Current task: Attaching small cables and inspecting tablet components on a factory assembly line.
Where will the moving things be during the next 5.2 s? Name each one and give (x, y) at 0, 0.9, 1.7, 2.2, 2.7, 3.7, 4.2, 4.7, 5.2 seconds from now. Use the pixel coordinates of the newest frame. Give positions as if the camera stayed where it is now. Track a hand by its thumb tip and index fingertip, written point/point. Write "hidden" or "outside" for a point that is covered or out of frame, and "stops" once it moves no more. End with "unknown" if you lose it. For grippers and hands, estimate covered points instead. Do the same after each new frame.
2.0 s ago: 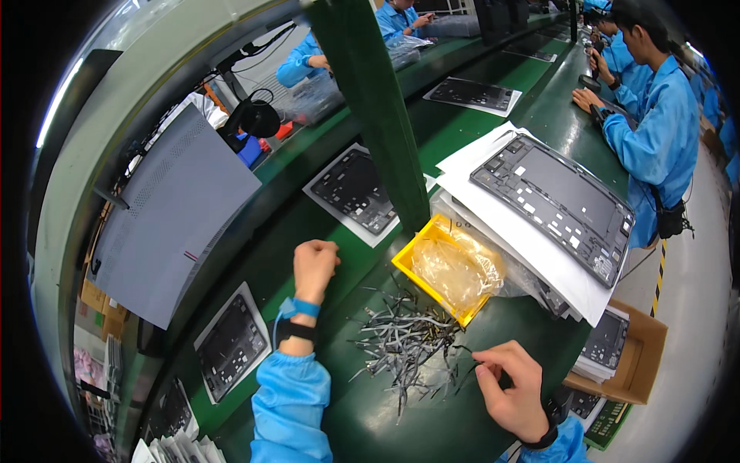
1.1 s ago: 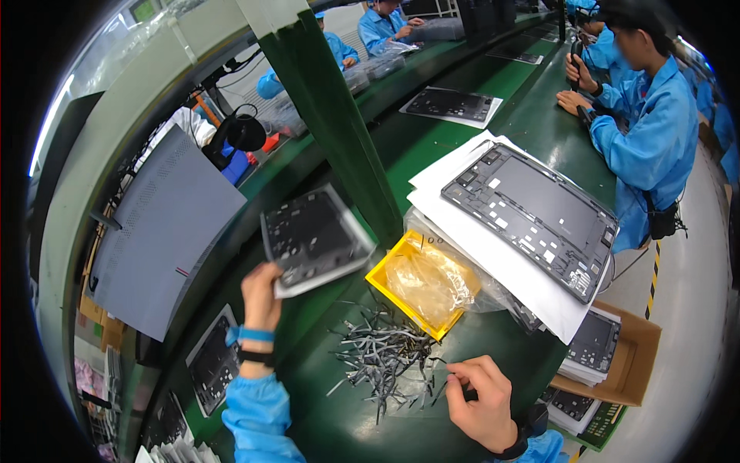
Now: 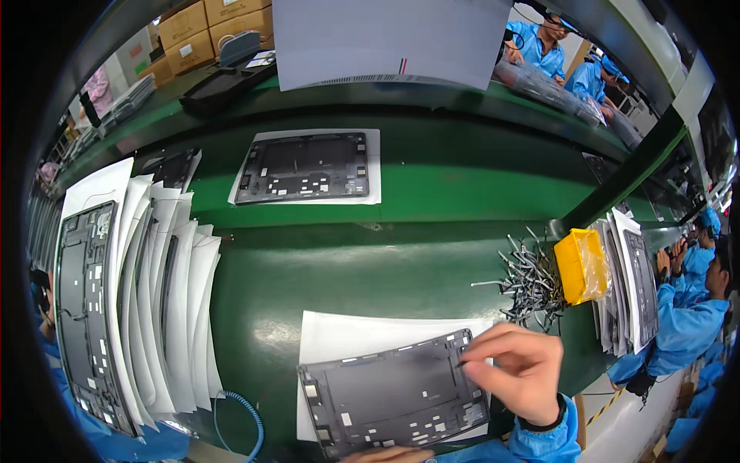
dark tablet back shell on white sheet: (393, 394) (403, 408) (403, 408) (403, 408) (403, 408) (406, 393) (401, 385) (421, 359) (409, 343)
small black flex cable: (461, 363) (393, 376) (404, 381) (402, 383) (402, 384) (401, 387) (401, 387) hidden hidden
left hand: outside/(431, 459) (374, 361)/(372, 356) (365, 362)/(360, 357) (387, 361)/(381, 359) (387, 367)/(382, 363) (321, 374)/(313, 375) (308, 392)/(304, 398) (285, 368)/(278, 352) (283, 306)/(278, 289)
right hand: (470, 365)/(469, 351) (407, 359)/(405, 353) (412, 358)/(413, 355) (414, 358)/(413, 354) (409, 356)/(422, 358) (488, 350)/(491, 345) (489, 375)/(492, 371) (481, 380)/(485, 378) (470, 387)/(471, 382)

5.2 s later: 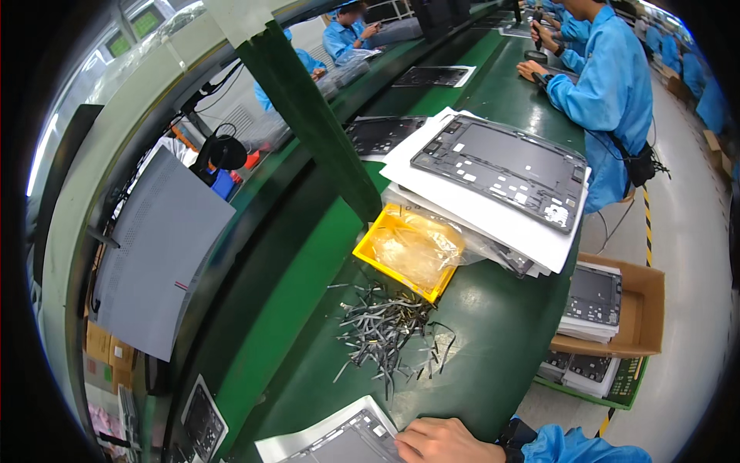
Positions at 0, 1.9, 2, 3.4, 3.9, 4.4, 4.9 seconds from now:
dark tablet back shell on white sheet: (347, 446) (228, 361) stops
dark tablet back shell on white sheet: (499, 170) (489, 206) (491, 203) (545, 205) (372, 459) (387, 436) (412, 435)
small black flex cable: hidden hidden hidden hidden hidden (439, 307) (504, 296)
left hand: outside (469, 331)/(479, 321) (488, 316)/(495, 310) (401, 294)/(430, 270) outside (300, 460)/(296, 447) outside
right hand: (407, 448)/(408, 443) (572, 295)/(553, 258) (576, 292)/(557, 256) (628, 336)/(611, 268) outside (454, 314)/(442, 303) (506, 288)/(502, 284)

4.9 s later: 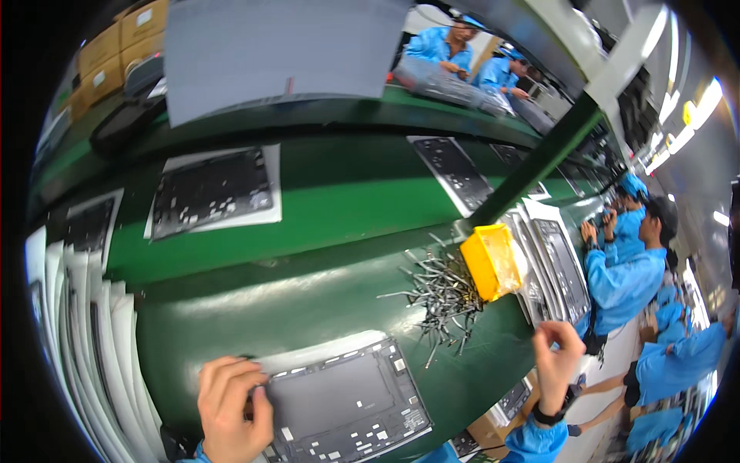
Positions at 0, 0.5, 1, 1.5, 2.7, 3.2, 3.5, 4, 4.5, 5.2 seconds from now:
dark tablet back shell on white sheet: (345, 405) (349, 416) (349, 416) (349, 416) (349, 416) (349, 416) (349, 416) (349, 416) (349, 416) (323, 389)
small black flex cable: (535, 336) (317, 399) (317, 389) (333, 391) (340, 378) (346, 374) (355, 372) (358, 373) (376, 361) (376, 361)
left hand: (250, 388)/(254, 374) (326, 401)/(319, 385) (324, 391)/(322, 387) (292, 371)/(296, 359) (313, 374)/(327, 358) (329, 362)/(329, 355) (331, 363)/(328, 361) (334, 366)/(331, 366) (324, 364)/(322, 362) (259, 414)/(248, 424)
right hand: (540, 332)/(542, 327) (334, 388)/(328, 373) (336, 384)/(326, 374) (344, 375)/(341, 371) (346, 357)/(346, 354) (352, 356)/(355, 351) (356, 357)/(358, 353) (355, 358)/(358, 353) (391, 339)/(395, 335) (392, 370)/(404, 368)

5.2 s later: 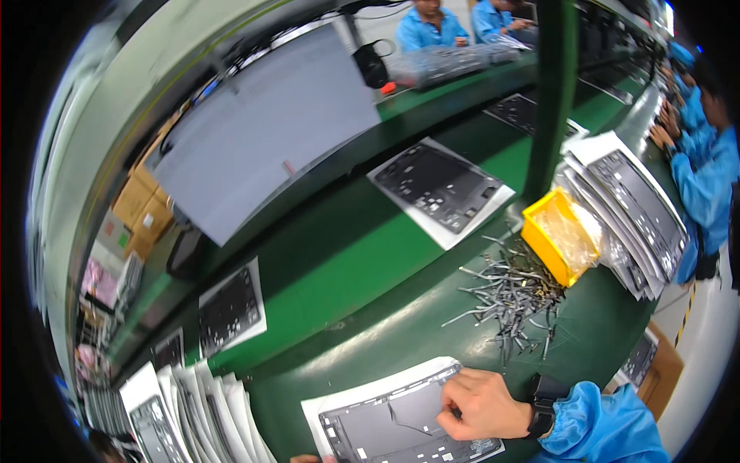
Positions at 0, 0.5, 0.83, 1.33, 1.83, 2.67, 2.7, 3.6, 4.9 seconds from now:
dark tablet back shell on white sheet: (405, 422) (364, 399) (304, 264) (286, 259) stops
dark tablet back shell on white sheet: (437, 185) (437, 185) (437, 185) (437, 185) (422, 191) (385, 419) (394, 422) (448, 429) (448, 429)
small black flex cable: hidden hidden hidden hidden hidden (528, 247) (527, 252) (386, 453) (399, 431)
left hand: (326, 456)/outside (301, 394)/(306, 395) (246, 279)/(252, 287) (334, 247)/(324, 259) (400, 223)/(397, 238) outside outside (383, 422)/(387, 415) (408, 406)/(407, 400)
right hand: (445, 406)/(455, 403) (433, 410)/(444, 400) (531, 456)/(529, 455) (559, 333)/(560, 337) (530, 245)/(523, 236) (533, 238)/(525, 234) (538, 237)/(528, 232) (429, 429)/(390, 428) (422, 409)/(408, 404)

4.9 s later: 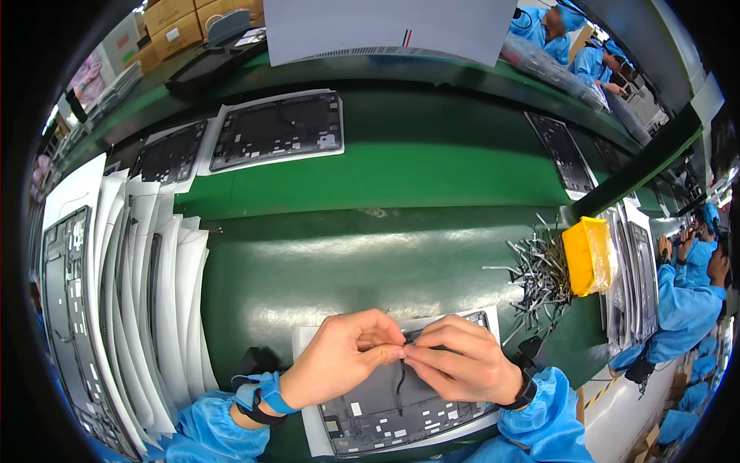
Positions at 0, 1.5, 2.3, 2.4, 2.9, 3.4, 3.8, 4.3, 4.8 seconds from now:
dark tablet back shell on white sheet: (405, 394) (405, 394) (405, 394) (405, 394) (405, 394) (405, 394) (392, 360) (341, 135) (346, 138)
dark tablet back shell on white sheet: (562, 153) (562, 153) (562, 153) (562, 153) (562, 153) (562, 153) (562, 153) (562, 153) (480, 141)
small black flex cable: (401, 380) (407, 362) (408, 360) (411, 360) (415, 362) (426, 354) (426, 354) hidden hidden
left hand: (399, 349)/(398, 341) (396, 337)/(391, 335) (397, 339)/(391, 339) (398, 340)/(391, 339) (400, 340)/(394, 340) (328, 400)/(296, 411) (307, 363)/(284, 331) (275, 126)/(281, 124) (507, 193)/(483, 175)
right hand: (416, 359)/(412, 347) (418, 335)/(425, 332) (419, 335)/(424, 332) (421, 334)/(426, 331) (421, 338)/(431, 334) (456, 316)/(455, 315) (455, 315)/(460, 321) (439, 327)/(450, 331) (422, 330)/(433, 326)

